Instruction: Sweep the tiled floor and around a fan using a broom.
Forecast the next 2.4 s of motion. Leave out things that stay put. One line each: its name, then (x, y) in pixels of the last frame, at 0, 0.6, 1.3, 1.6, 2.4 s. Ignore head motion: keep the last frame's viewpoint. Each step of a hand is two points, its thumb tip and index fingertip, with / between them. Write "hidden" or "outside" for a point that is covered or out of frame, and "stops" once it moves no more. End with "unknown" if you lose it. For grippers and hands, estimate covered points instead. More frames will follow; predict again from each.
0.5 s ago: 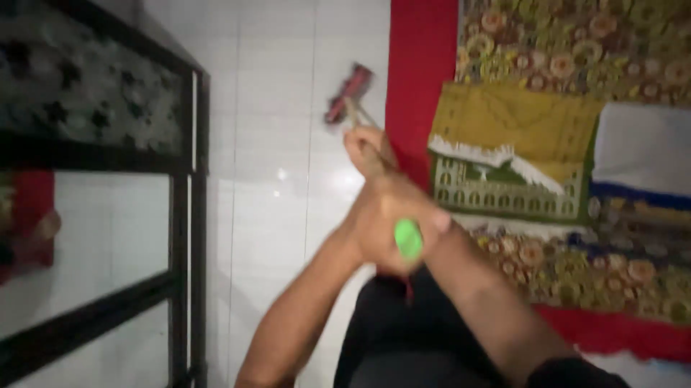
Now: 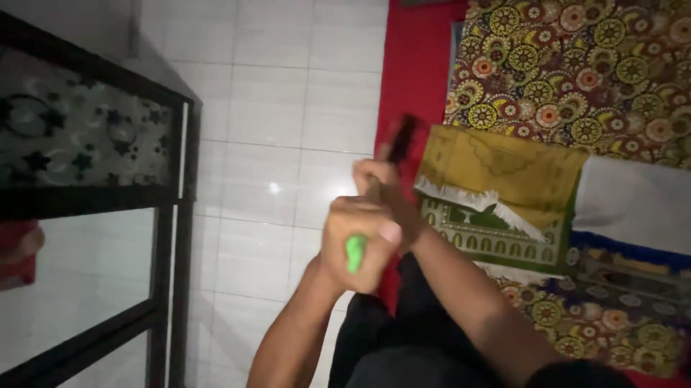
broom with wooden handle and red head: (376, 190) (400, 84) (406, 4) outside outside
left hand: (388, 230)/(371, 249) (438, 70)/(408, 101) (478, 17)/(467, 34) outside outside/(433, 7)
right hand: (349, 178)/(364, 191) (374, 88)/(386, 102) (371, 21)/(384, 37) outside/(404, 11) (363, 6)/(370, 21)

